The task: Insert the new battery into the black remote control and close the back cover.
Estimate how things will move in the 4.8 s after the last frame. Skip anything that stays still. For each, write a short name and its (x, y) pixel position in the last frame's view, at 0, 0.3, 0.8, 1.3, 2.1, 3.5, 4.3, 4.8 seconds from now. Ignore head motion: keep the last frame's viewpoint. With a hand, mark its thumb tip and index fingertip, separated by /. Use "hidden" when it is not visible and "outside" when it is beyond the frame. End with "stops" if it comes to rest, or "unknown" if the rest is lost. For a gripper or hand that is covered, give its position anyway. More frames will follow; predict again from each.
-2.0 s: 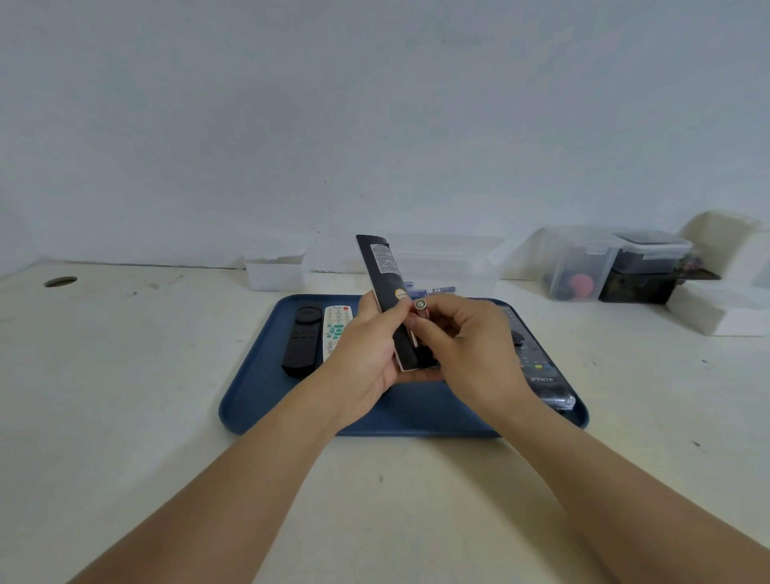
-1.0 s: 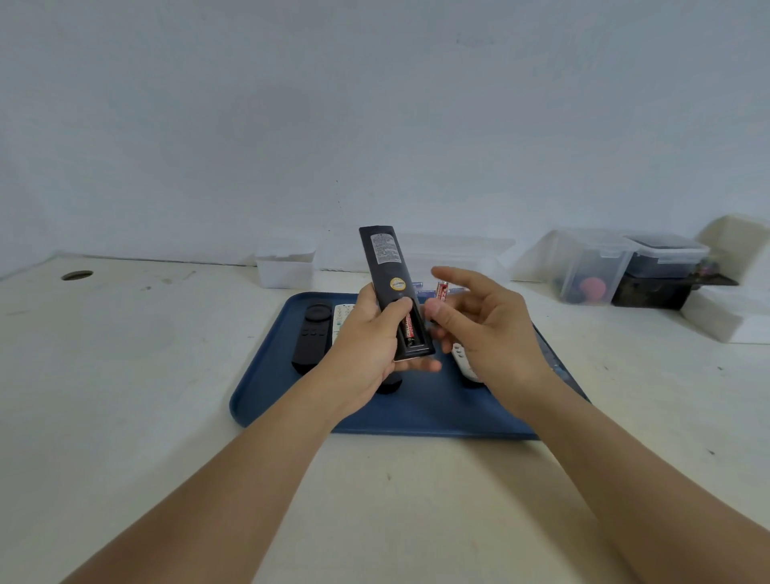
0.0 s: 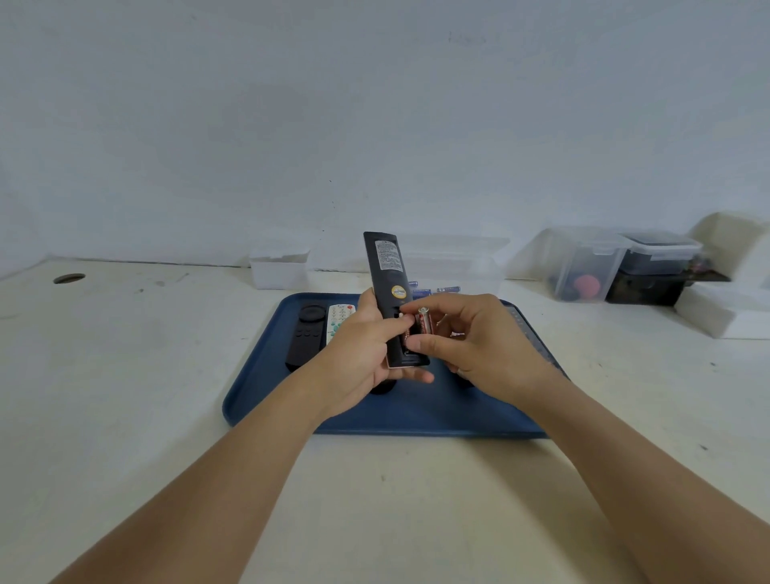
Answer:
remote with black back and white face: (395, 300) (404, 307) (395, 303) (400, 304) (381, 288) (387, 287) (397, 291) (407, 290)
red battery: (426, 323) (431, 327) (432, 329) (431, 326) (421, 314) (411, 327) (413, 330) (420, 333)
red battery: (405, 334) (412, 332) (413, 328) (407, 326) (391, 314) (402, 325) (400, 319) (408, 322)
left hand: (415, 314)/(417, 291) (427, 325)/(421, 299) (427, 326)/(413, 293) (423, 327)/(421, 292) (409, 322)/(404, 277) (408, 307)/(415, 277) (423, 312)/(425, 295) (428, 318)/(430, 290)
right hand: (410, 340)/(402, 315) (416, 350)/(411, 321) (411, 354)/(415, 323) (412, 352)/(407, 320) (431, 309)/(425, 294) (409, 336)/(408, 306) (501, 307)/(508, 288) (501, 351)/(497, 341)

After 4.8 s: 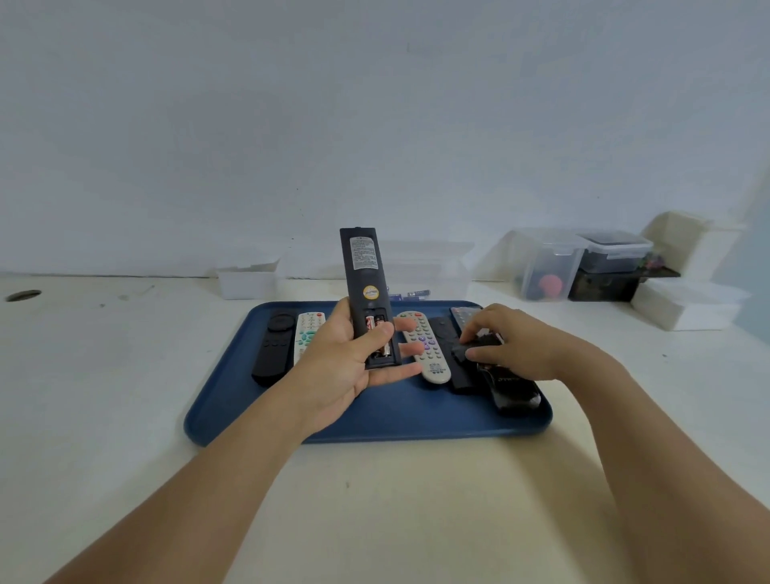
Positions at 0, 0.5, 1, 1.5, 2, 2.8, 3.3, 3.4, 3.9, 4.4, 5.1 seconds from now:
remote with black back and white face: (369, 297) (345, 292) (344, 294) (338, 282) (336, 275) (348, 280) (340, 283) (341, 287) (343, 289) (350, 294) (336, 300)
small black battery cover: (474, 350) (409, 329) (395, 340) (392, 335) (389, 333) (389, 339) (375, 338) (375, 340) (374, 329) (376, 331) (361, 338)
left hand: (391, 324)/(392, 296) (374, 311)/(378, 286) (396, 329)/(386, 294) (390, 316)/(378, 276) (386, 313)/(372, 265) (399, 314)/(384, 274) (375, 300)/(372, 273) (372, 298)/(373, 280) (357, 279)/(372, 285) (358, 291)/(389, 293) (347, 296)/(371, 302)
right hand: (466, 352)/(462, 343) (399, 321)/(390, 319) (389, 316)/(389, 317) (382, 319)/(378, 334) (381, 319)/(374, 326) (381, 321)/(391, 343) (377, 326)/(380, 345) (376, 327)/(384, 348) (372, 313)/(386, 355) (385, 307)/(416, 377) (363, 348)/(361, 312)

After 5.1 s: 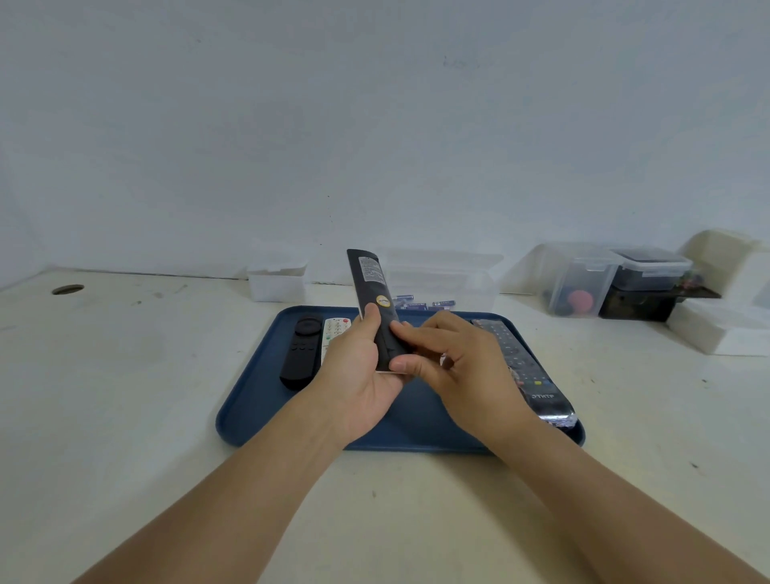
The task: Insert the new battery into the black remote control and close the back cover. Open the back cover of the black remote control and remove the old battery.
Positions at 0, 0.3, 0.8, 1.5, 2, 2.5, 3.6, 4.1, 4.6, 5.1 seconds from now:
remote with black back and white face: (379, 309) (372, 307) (418, 329) (418, 360) (435, 368) stops
slim rounded black remote: hidden hidden (371, 370) (371, 347) (385, 306) (430, 332) (389, 310) (415, 319) (411, 314) (415, 334)
long curved black battery cover: hidden hidden hidden hidden hidden (427, 371) (419, 338) (464, 313) (515, 307) (524, 376)
left hand: (378, 304)/(401, 311) (374, 294)/(400, 308) (373, 337)/(359, 317) (392, 376)/(367, 373) (380, 307)/(377, 329) (440, 325)/(443, 351) (387, 291)/(401, 276) (410, 315)/(405, 313) (402, 313)/(404, 305) (421, 327)/(428, 316)
right hand: (393, 357)/(392, 321) (379, 366)/(382, 329) (432, 338)/(416, 343) (419, 370)/(429, 357) (432, 319)/(433, 335) (441, 305)/(435, 308) (391, 362)/(407, 317) (466, 328)/(463, 299) (527, 294)/(526, 294) (496, 292)/(510, 282)

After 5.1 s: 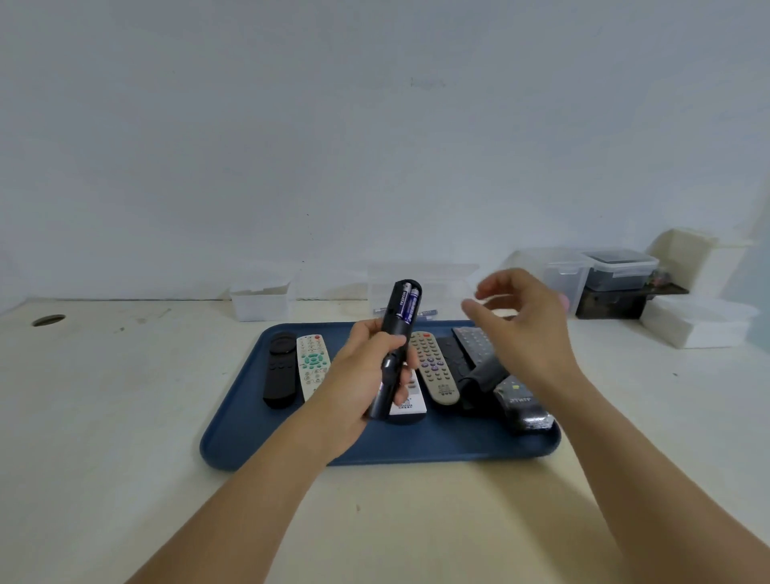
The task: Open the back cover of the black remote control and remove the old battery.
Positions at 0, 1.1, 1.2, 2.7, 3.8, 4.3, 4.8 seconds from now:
slim rounded black remote: (393, 347) (413, 341) (413, 341) (400, 374) (363, 321) (346, 325) (356, 326)
purple battery: (403, 301) (424, 310) (424, 310) hidden hidden hidden hidden
purple battery: (411, 306) hidden hidden (432, 333) (381, 355) hidden hidden
left hand: (398, 341)/(405, 329) (427, 342)/(436, 349) (429, 343)/(436, 353) (410, 333)/(434, 355) (362, 307)/(392, 309) (362, 315)/(381, 319) (369, 322)/(403, 323)
right hand: (469, 302)/(482, 292) (430, 318)/(430, 308) (432, 317)/(430, 309) (429, 291)/(431, 327) (374, 356)/(386, 356) (365, 355)/(376, 362) (372, 349)/(378, 355)

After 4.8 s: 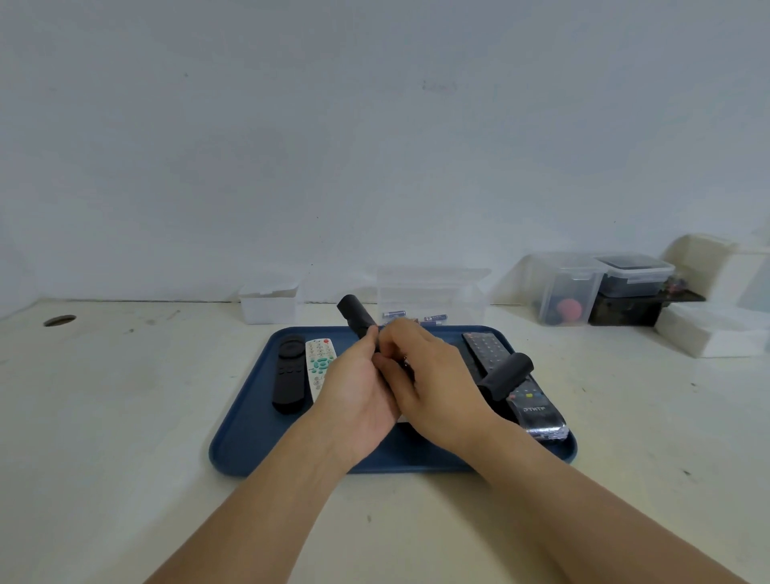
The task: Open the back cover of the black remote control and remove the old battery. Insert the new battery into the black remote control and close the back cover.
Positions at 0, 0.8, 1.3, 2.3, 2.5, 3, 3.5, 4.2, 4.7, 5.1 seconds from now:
slim rounded black remote: (367, 331) (186, 328) (197, 335) (227, 321) (264, 314) (264, 318) (266, 320) (265, 323) (265, 320) (292, 303)
purple battery: hidden hidden hidden hidden hidden hidden hidden (422, 313) (395, 315) (358, 318)
left hand: (380, 327)/(415, 328) (196, 326)/(205, 322) (212, 335)/(216, 336) (241, 325)/(244, 330) (274, 320)/(277, 322) (274, 323)/(279, 329) (276, 325)/(280, 328) (273, 325)/(280, 327) (273, 321)/(280, 323) (282, 299)/(317, 284)
right hand: (384, 355)/(390, 361) (325, 313)/(306, 308) (294, 284)/(276, 286) (321, 278)/(316, 289) (416, 285)/(406, 289) (417, 290)/(421, 297) (416, 327)/(424, 330) (408, 300)/(422, 316) (384, 280)/(415, 298) (367, 309)/(360, 320)

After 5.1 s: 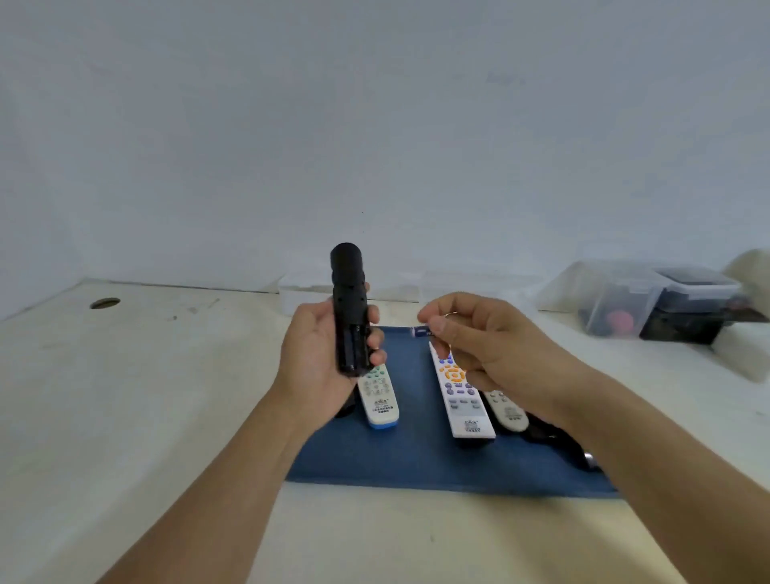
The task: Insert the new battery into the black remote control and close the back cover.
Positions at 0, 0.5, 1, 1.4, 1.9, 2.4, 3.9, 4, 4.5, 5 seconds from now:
slim rounded black remote: (350, 309) (434, 346) (456, 349) (438, 332) (442, 348) (451, 348) (397, 325) (399, 322) (426, 329) (450, 336)
purple battery: (422, 331) (466, 372) (469, 377) (451, 379) (450, 385) (458, 384) (408, 351) (411, 353) (438, 359) (457, 376)
purple battery: hidden hidden hidden hidden (525, 398) (512, 386) (441, 363) (429, 359) (454, 365) (469, 380)
left hand: (341, 305)/(375, 291) (437, 344)/(458, 324) (460, 361)/(482, 348) (449, 346)/(469, 339) (448, 355)/(469, 353) (501, 393)/(480, 365) (389, 313)/(421, 323) (399, 320)/(424, 324) (441, 343)/(460, 330) (470, 354)/(484, 347)
right hand: (432, 323)/(424, 333) (484, 361)/(475, 361) (481, 355)/(475, 344) (445, 385)/(446, 369) (519, 363)/(498, 358) (517, 347)/(501, 350) (437, 361)/(435, 363) (433, 371)/(436, 373) (448, 377)/(449, 346) (529, 351)/(552, 334)

